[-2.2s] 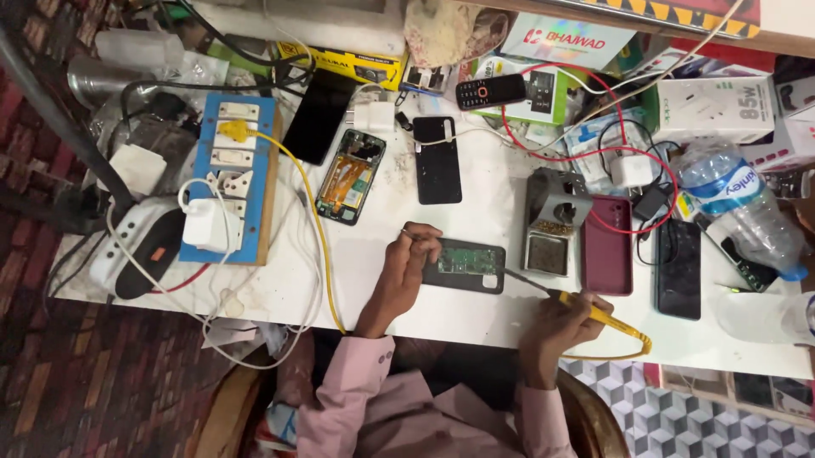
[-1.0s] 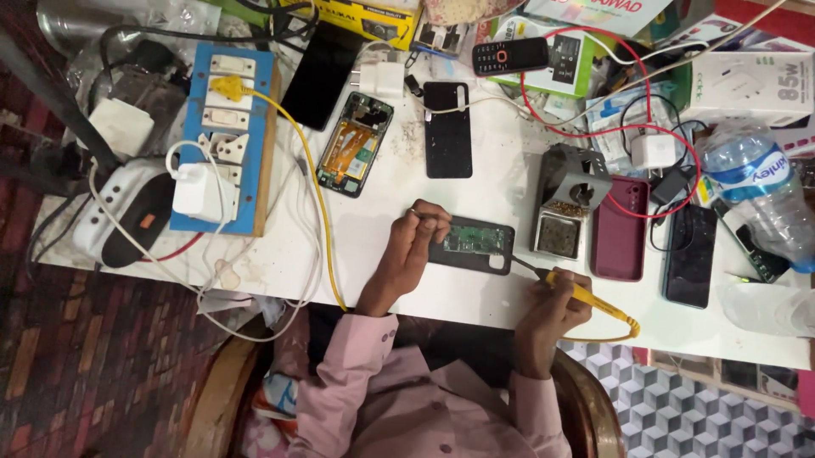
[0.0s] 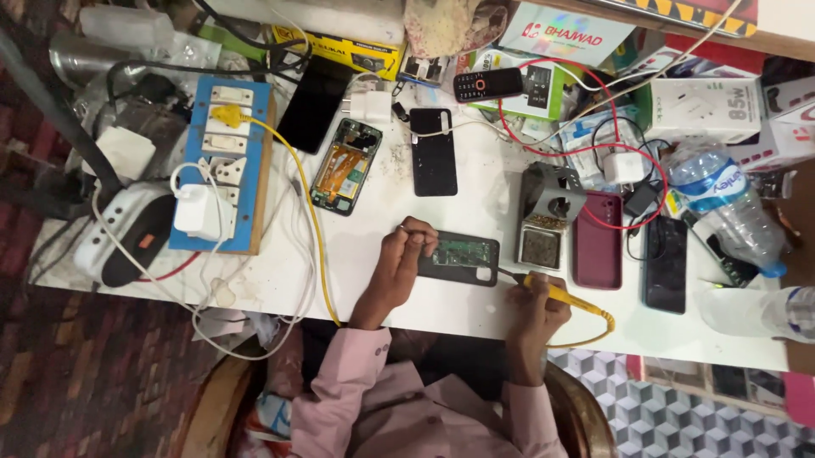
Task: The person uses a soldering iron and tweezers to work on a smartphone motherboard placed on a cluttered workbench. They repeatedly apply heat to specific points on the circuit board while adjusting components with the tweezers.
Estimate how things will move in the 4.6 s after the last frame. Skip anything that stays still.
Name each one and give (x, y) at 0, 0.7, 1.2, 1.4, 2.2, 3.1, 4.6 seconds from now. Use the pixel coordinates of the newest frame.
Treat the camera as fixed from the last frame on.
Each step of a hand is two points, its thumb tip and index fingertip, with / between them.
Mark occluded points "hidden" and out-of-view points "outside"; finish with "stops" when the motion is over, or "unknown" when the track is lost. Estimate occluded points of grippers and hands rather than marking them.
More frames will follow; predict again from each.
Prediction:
yellow soldering iron: (549, 290) (551, 290) (551, 289) (552, 287) (549, 286) (557, 293) (561, 304)
right hand: (543, 275)/(531, 278) (548, 277)/(533, 277) (545, 272)/(533, 275) (546, 274)/(533, 275) (541, 270)/(526, 273) (556, 283)/(545, 289) (562, 295)/(552, 296)

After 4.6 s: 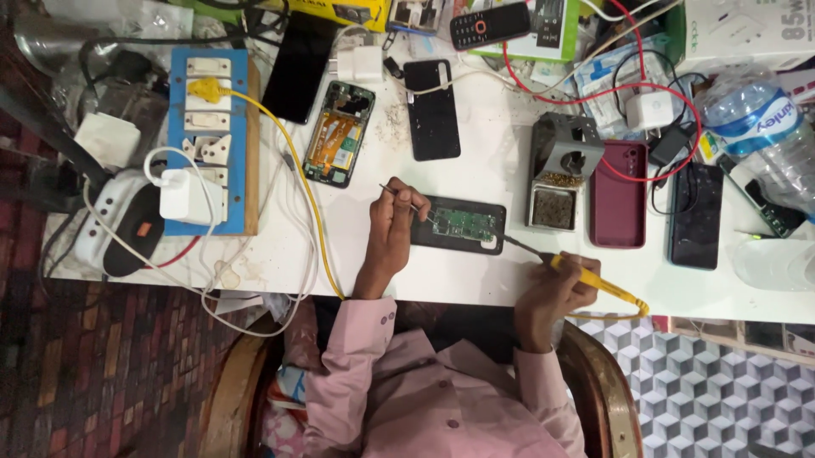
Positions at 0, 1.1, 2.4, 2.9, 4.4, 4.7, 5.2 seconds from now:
right hand: (574, 260)/(563, 262) (573, 251)/(559, 255) stops

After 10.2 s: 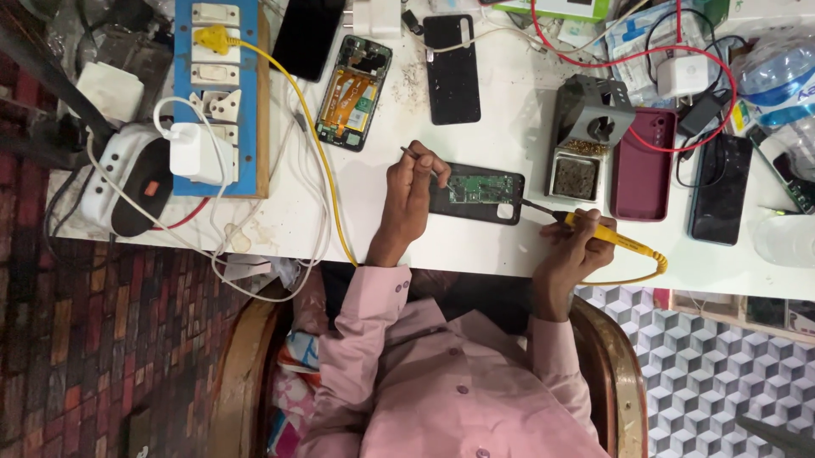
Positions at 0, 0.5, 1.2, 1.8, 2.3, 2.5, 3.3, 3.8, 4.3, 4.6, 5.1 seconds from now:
thin metal tweezers: (424, 164) (423, 163) (423, 163) (423, 164) (423, 163) (425, 164) (425, 157) (463, 158) (455, 163) (459, 165) (449, 161)
left hand: (427, 152)/(433, 172) (426, 152)/(434, 172) (426, 152)/(434, 171) (425, 150)/(435, 171) (425, 150)/(435, 170) (425, 150)/(434, 170) (424, 146)/(435, 147) (464, 152)/(478, 148) (458, 152)/(470, 142) (461, 154)/(473, 140) (450, 166)/(467, 150)
right hand: (600, 214)/(576, 219) (608, 223)/(591, 227) (620, 234)/(604, 237) (615, 235)/(598, 236) (613, 230)/(596, 232) (610, 228)/(593, 231) (607, 224)/(588, 231) (606, 224)/(587, 232) (606, 222)/(588, 229) (606, 222)/(588, 230) (617, 227)/(600, 234)

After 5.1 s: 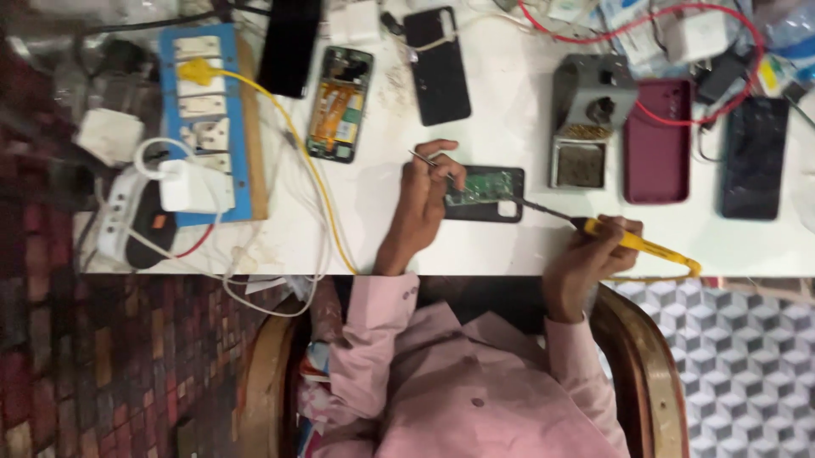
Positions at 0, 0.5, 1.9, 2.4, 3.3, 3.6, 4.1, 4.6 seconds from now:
thin metal tweezers: (434, 167) (430, 186) (407, 176) (403, 170) (410, 179) (412, 184) (403, 175) (406, 175)
left hand: (436, 172)/(451, 154) (439, 169)/(450, 157) (402, 162)/(416, 144) (395, 160)/(407, 142) (404, 169)/(418, 157) (411, 172)/(428, 166) (398, 167)/(413, 163) (399, 168)/(414, 164)
right hand: (625, 218)/(608, 226) (609, 220)/(600, 222) (624, 214)/(603, 224) (616, 211)/(598, 220) (612, 216)/(595, 227) (610, 213)/(590, 226) stops

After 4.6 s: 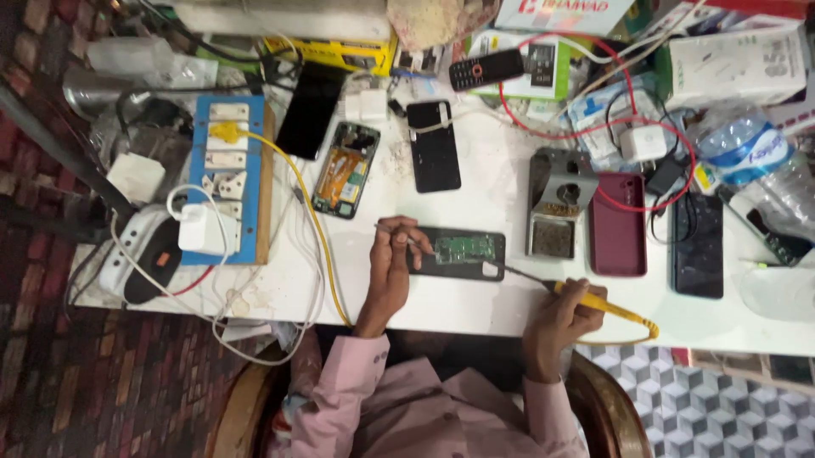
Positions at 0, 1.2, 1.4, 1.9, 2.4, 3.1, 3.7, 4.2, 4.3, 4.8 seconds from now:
left hand: (399, 230)/(413, 228) (408, 228)/(421, 230) (409, 228)/(423, 229) (410, 228)/(426, 229) (411, 232)/(425, 233) stops
right hand: (586, 282)/(567, 291) (588, 284)/(569, 289) (582, 278)/(565, 288) (578, 275)/(562, 286) (590, 285)/(577, 280) (582, 293)/(568, 280) (587, 277)/(570, 281) (600, 273)/(585, 287) (600, 275)/(587, 288) (598, 283)/(583, 292)

